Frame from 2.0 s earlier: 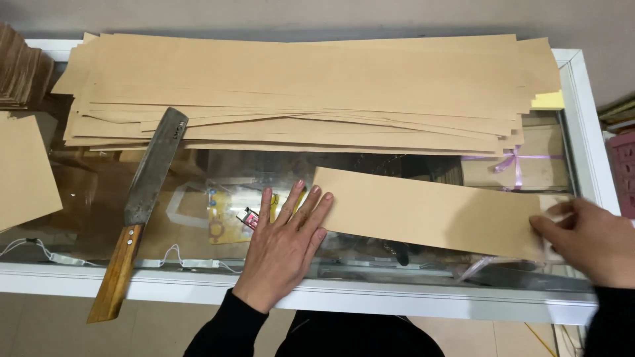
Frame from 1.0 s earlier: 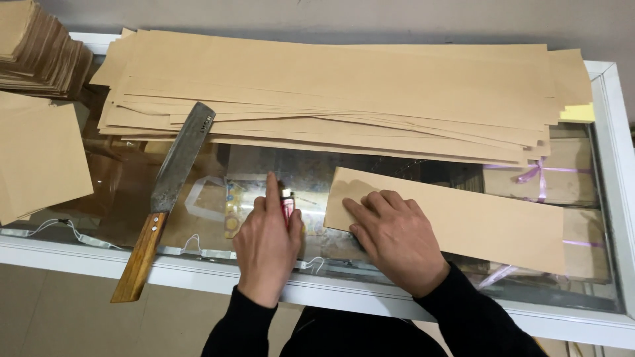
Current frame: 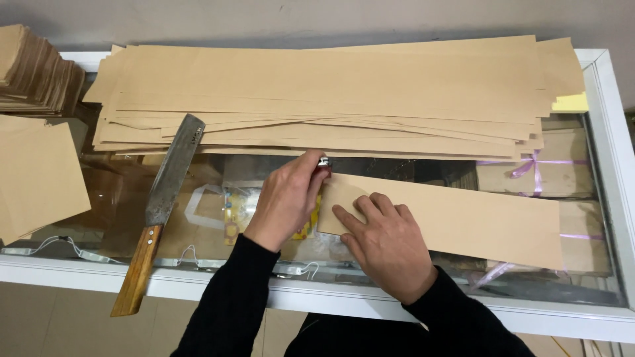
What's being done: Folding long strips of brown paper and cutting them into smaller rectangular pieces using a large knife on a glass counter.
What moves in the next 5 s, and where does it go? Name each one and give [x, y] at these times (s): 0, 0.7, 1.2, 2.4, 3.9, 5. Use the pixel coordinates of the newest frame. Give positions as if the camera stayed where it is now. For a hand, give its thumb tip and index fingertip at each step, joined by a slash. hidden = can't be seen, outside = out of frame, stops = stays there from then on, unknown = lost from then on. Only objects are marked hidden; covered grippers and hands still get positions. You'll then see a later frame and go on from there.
red lighter: [323, 166] [311, 218] [276, 244] [258, 262] stops
folded brown paper strip: [442, 220] [442, 221] [441, 222] [437, 275] [428, 308] [379, 277]
left hand: [327, 173]/[325, 166] [316, 224]/[320, 214] [290, 244]/[281, 214] [344, 230]/[325, 200] [360, 260]/[333, 225] [308, 224]/[313, 229]
right hand: [344, 236]/[338, 207] [343, 235]/[338, 213] [383, 219]/[385, 182] [377, 255]/[399, 207] [391, 291]/[415, 238] [367, 264]/[362, 265]

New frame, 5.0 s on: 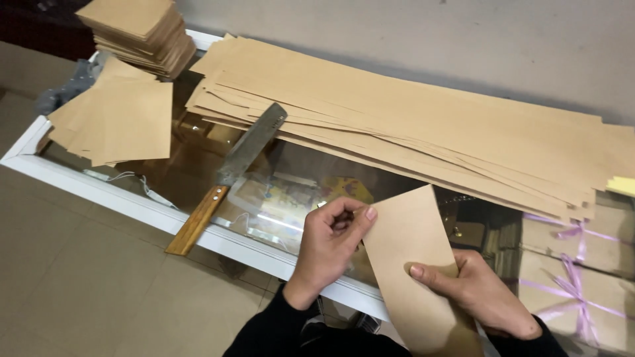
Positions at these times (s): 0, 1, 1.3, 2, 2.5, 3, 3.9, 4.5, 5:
large knife with wooden handle: [230, 175] [323, 204] [344, 212] [390, 216] [409, 220] [380, 221] [394, 226] [369, 217] [405, 224]
folded brown paper strip: [422, 283] [491, 286] [503, 290] [481, 286] [483, 290] [506, 297] [496, 294] [504, 299] [472, 299]
left hand: [373, 214]/[373, 221] [304, 231]/[295, 201] [325, 234]/[316, 207] [379, 239]/[364, 207] [394, 243]/[382, 208] [358, 247]/[349, 213] [376, 253]/[367, 218] [351, 239]/[345, 205] [390, 246]/[385, 211]
right hand: [409, 269]/[400, 272] [490, 251]/[488, 255] [503, 254]/[497, 256] [469, 256]/[464, 264] [470, 266]/[477, 281] [493, 269]/[483, 274] [482, 274]/[468, 273] [492, 276]/[477, 277] [460, 280]/[444, 277]

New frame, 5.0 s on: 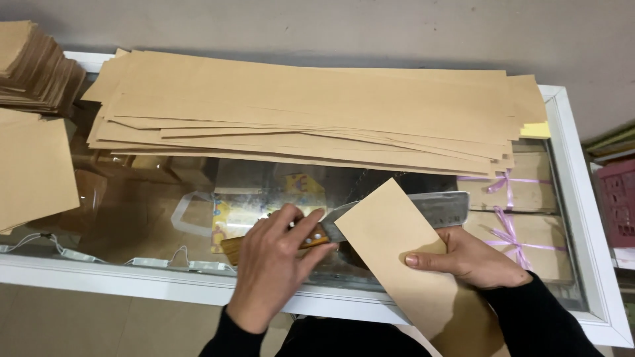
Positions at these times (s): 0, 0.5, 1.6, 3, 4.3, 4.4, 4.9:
large knife with wooden handle: [342, 222] [331, 224] [324, 222] [176, 193] stops
red lighter: hidden hidden hidden [248, 231] [232, 224] stops
folded brown paper strip: [422, 276] [436, 275] [426, 280] [400, 212] [347, 221] stops
brown paper strip: hidden hidden hidden [398, 261] [439, 238] stops
left hand: [334, 247]/[323, 212] [321, 252]/[305, 218] [313, 249]/[299, 211] [262, 234]/[255, 217] [355, 253]/[360, 219] [364, 257]/[372, 223] [387, 267]/[375, 227]
right hand: [407, 262]/[395, 260] [419, 263]/[408, 262] [411, 272]/[402, 271] [398, 183]/[398, 173] [394, 220]/[400, 236] [396, 221]/[397, 237] [391, 224]/[395, 234]

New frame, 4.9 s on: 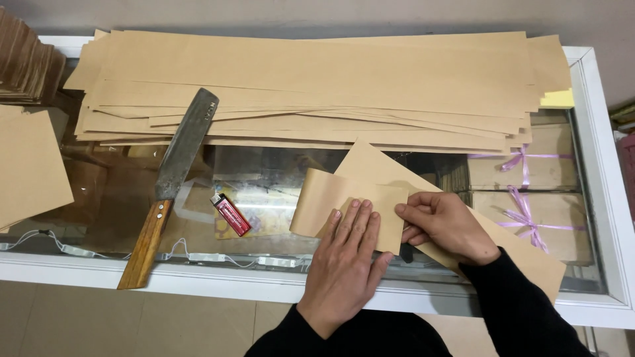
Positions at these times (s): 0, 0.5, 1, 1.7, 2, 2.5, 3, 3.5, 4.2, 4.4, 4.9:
red lighter: [230, 213] [230, 213] [230, 213] [230, 213] [230, 213] [230, 213] [242, 203] [282, 205] [285, 168] [285, 184] [275, 238]
folded brown paper strip: [349, 208] [354, 217] [351, 218] [352, 217] [351, 218] [341, 213] stops
left hand: [392, 253]/[379, 212] [309, 232]/[308, 193] [308, 228]/[309, 197] [309, 229]/[311, 198] [310, 230]/[310, 194] [296, 228]/[295, 198] [249, 212]/[228, 188] [289, 213]/[290, 199] [292, 179]/[293, 172] [290, 195]/[291, 190] [284, 243]/[285, 230]
right hand: [397, 207]/[401, 217] [399, 210]/[406, 217] [401, 213]/[400, 219] [398, 211]/[400, 220] [397, 197]/[414, 203] [314, 238]/[309, 208] [311, 246]/[308, 217] [306, 250]/[300, 213] [307, 250]/[303, 218] [307, 250]/[303, 217] [310, 246]/[308, 214]

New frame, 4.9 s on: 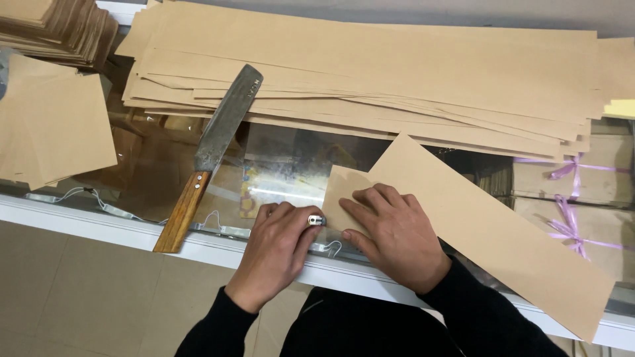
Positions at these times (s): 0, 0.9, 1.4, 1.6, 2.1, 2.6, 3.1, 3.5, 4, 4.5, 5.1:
large knife with wooden handle: [210, 156] [210, 156] [210, 156] [210, 156] [205, 157] [293, 191] [301, 194] [349, 188] [348, 190] [336, 199] [310, 202]
red lighter: [316, 221] [287, 205] [272, 229] stops
folded brown paper strip: [373, 204] [389, 207] [383, 227] [392, 214] [426, 193] [467, 188] [455, 196] [421, 207] [433, 212] [440, 215] [453, 219]
left hand: [318, 228]/[320, 215] [286, 207]/[280, 184] [330, 203]/[332, 210] [288, 191]/[284, 172] [207, 193]/[179, 170] [277, 223]/[260, 195] [285, 223]/[267, 199] [336, 216]/[319, 185] [329, 221]/[312, 186] [318, 228]/[303, 197] [291, 232]/[275, 198]
right hand: [342, 235]/[343, 202] [408, 204]/[410, 195] [394, 239]/[389, 244] [398, 225]/[393, 228] [438, 195]/[426, 196] [481, 190]/[464, 187] [470, 202]/[455, 197] [430, 217]/[419, 216] [441, 219]/[429, 220] [447, 222]/[437, 227] [459, 224]/[456, 233]

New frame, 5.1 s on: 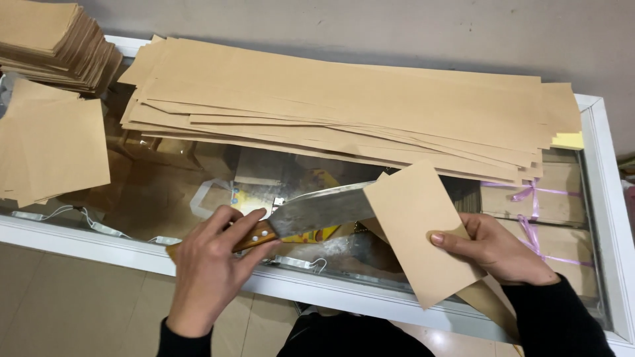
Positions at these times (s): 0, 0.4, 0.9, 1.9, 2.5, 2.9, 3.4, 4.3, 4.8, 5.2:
large knife with wooden handle: [294, 218] [329, 218] [294, 216] [300, 216] [316, 214] [221, 185] [212, 179] [197, 178] stops
folded brown paper strip: [425, 234] [391, 240] [419, 239] [413, 247] [393, 258] [391, 233] [381, 203] [89, 162] [51, 146] [51, 146]
brown paper strip: [473, 292] [473, 292] [473, 292] [473, 292] [473, 292] [473, 292] [473, 292] [387, 225] [390, 224] [407, 248]
left hand: [275, 246]/[261, 214] [319, 240]/[305, 208] [276, 244]/[263, 212] [281, 247]/[267, 212] [298, 244]/[285, 206] [219, 218]/[195, 194] [215, 205]/[192, 192] [72, 196]/[14, 177] [87, 181]/[52, 164] [291, 245]/[293, 232]
right hand: [430, 239]/[428, 248] [401, 245]/[403, 255] [429, 243]/[423, 248] [424, 249]/[418, 252] [403, 258]/[397, 263] [400, 237]/[389, 242] [388, 206]/[377, 220] [388, 212]/[407, 176] [381, 229]/[410, 186] [350, 233]/[371, 191]

